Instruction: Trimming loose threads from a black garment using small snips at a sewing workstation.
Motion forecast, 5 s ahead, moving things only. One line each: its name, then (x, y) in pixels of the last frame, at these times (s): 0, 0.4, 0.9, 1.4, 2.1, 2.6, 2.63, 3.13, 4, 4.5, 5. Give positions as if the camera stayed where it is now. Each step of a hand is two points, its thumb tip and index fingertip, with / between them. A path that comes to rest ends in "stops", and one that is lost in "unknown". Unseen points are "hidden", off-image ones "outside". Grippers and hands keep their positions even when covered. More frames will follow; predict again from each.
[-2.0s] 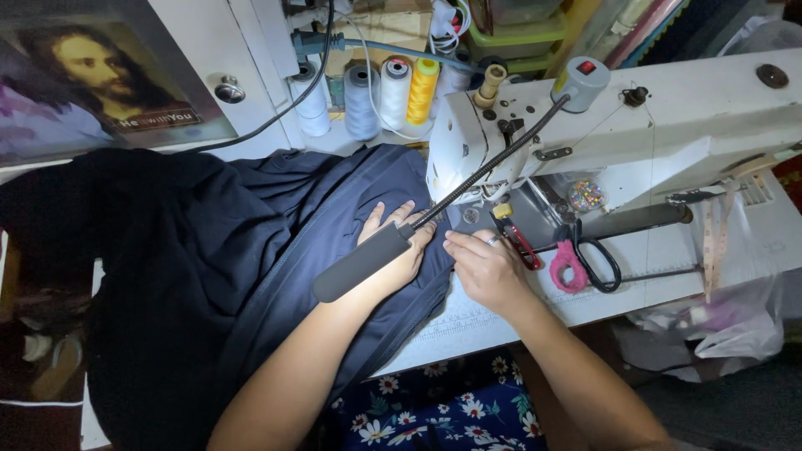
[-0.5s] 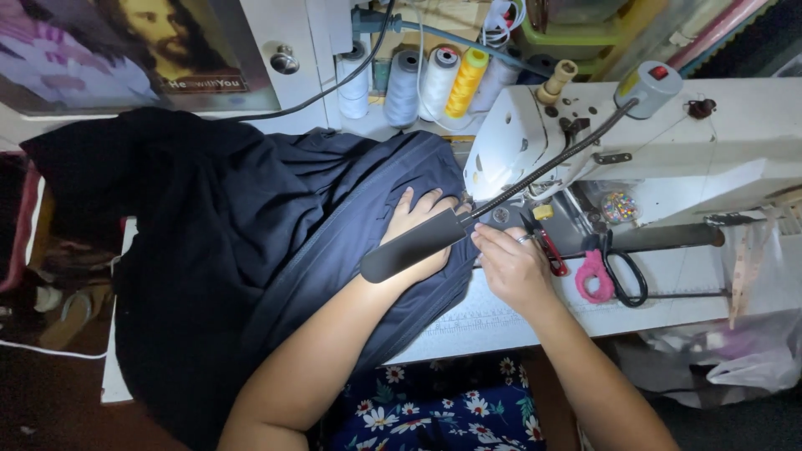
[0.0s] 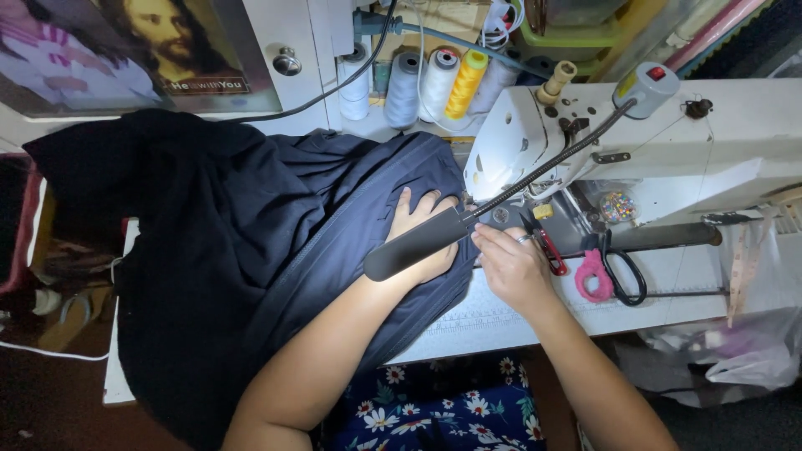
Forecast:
black garment: (259, 244) (258, 245) (261, 245) (259, 248) (279, 242) (279, 244) (280, 244) (281, 245) (277, 248) (271, 254) (266, 247)
left hand: (453, 233)/(460, 217) (462, 242)/(473, 223) (460, 241)/(461, 220) (456, 237)/(462, 213) (457, 247)/(473, 235) (449, 253)/(473, 233) (448, 253)/(472, 233) (447, 247)/(473, 231) (444, 249)/(473, 233) (449, 245)/(471, 231) (449, 248)/(470, 225)
right hand: (481, 248)/(474, 242) (480, 247)/(474, 240) (482, 246)/(474, 240) (482, 246)/(475, 241) (648, 269)/(650, 256) (720, 245)/(744, 218) (719, 245)/(742, 218) (720, 245)/(737, 220) (722, 243)/(725, 227) outside outside

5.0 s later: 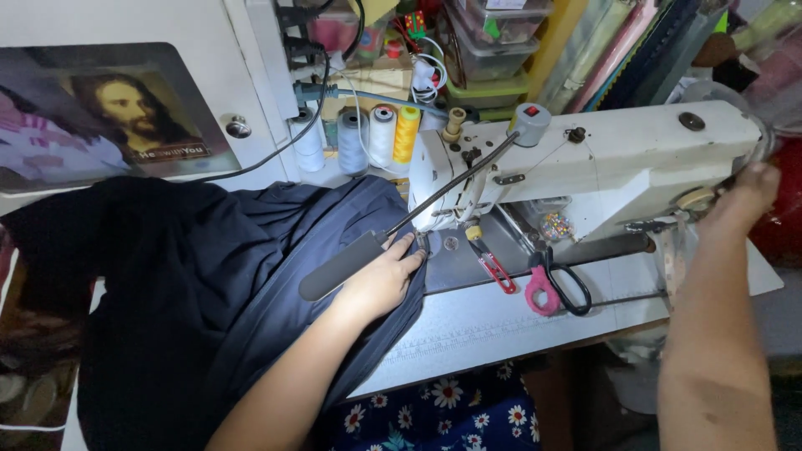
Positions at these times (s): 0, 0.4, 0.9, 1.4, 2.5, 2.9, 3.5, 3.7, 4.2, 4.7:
red thread snips: (494, 268) (494, 268) (494, 268) (494, 268) (477, 262) (463, 271) (455, 276) (455, 277) (450, 289) (421, 319)
left hand: (405, 274)/(423, 252) (412, 271)/(420, 263) (409, 270)/(414, 275) (404, 297)/(420, 298) (425, 297)/(425, 250) (422, 297)/(429, 243) (422, 300)/(427, 246) (422, 299)/(427, 243) (414, 276)/(409, 254) (427, 258)/(407, 257)
right hand: (755, 165)/(747, 156) (762, 133)/(759, 135) unknown

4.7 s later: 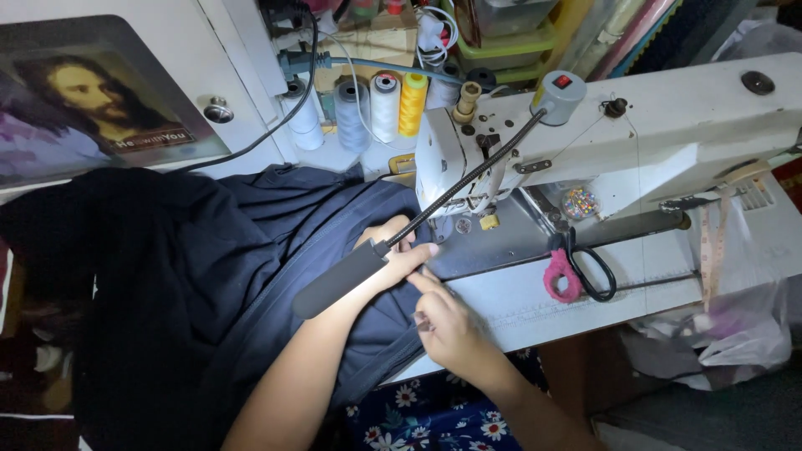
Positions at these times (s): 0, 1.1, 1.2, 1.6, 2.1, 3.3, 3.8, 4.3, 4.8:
red thread snips: (426, 319) (439, 269) (437, 265) (434, 254) (430, 258) hidden hidden (525, 237) (525, 237)
left hand: (432, 251)/(410, 249) (401, 256)/(412, 217) (401, 260)/(411, 216) (390, 272)/(406, 207) (392, 274)/(407, 206) (399, 252)/(406, 223) (388, 245)/(388, 221) (397, 247)/(401, 245) (405, 254)/(420, 252)
right hand: (423, 312)/(429, 323) (434, 235)/(417, 255) (432, 232)/(417, 251) (422, 262)/(420, 253) (423, 266)/(423, 251) (475, 246)/(477, 231) (479, 232)/(486, 224) (432, 232)/(442, 231) (456, 251)/(457, 247)

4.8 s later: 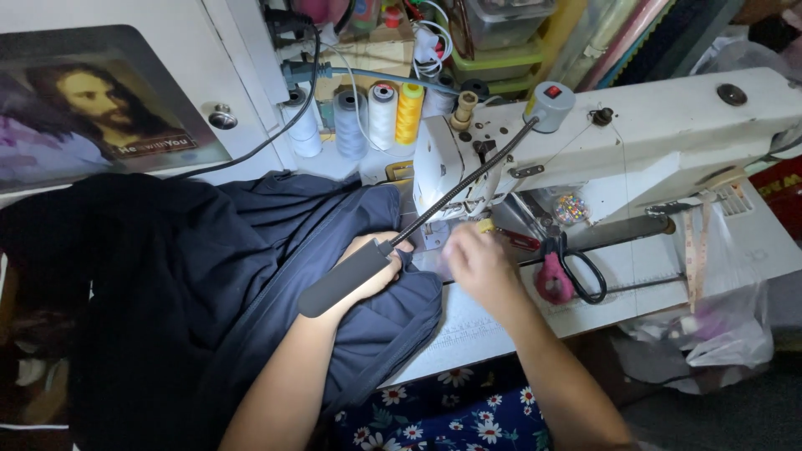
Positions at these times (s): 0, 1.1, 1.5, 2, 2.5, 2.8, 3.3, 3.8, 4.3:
red thread snips: (516, 238) (445, 289) (415, 310) (437, 332) (426, 333) (417, 257) (413, 256) (414, 255) (422, 253)
left hand: (398, 254)/(412, 252) (378, 223)/(376, 230) (322, 193)/(336, 207) (382, 214)/(367, 236) (377, 236)/(374, 228) (388, 245)/(380, 213) (384, 246)/(378, 207) (382, 246)/(378, 207) (375, 226)/(378, 207)
right hand: (447, 251)/(448, 248) (492, 249)/(481, 239) (409, 313)/(403, 282) (460, 330)/(429, 306) (407, 341)/(401, 307) (405, 269)/(411, 243) (403, 262)/(407, 244) (405, 258)/(407, 246) (405, 258)/(412, 237)

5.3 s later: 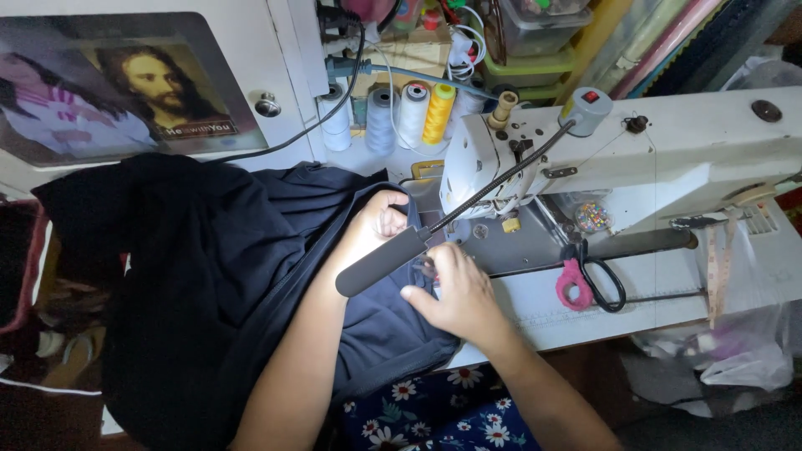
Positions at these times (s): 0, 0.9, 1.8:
red thread snips: (429, 269) (465, 255) (461, 248)
left hand: (409, 235)/(406, 200) (414, 240)/(416, 225) (419, 241)/(428, 246)
right hand: (409, 289)/(428, 259) (451, 268)/(444, 243) (446, 258)/(449, 236)

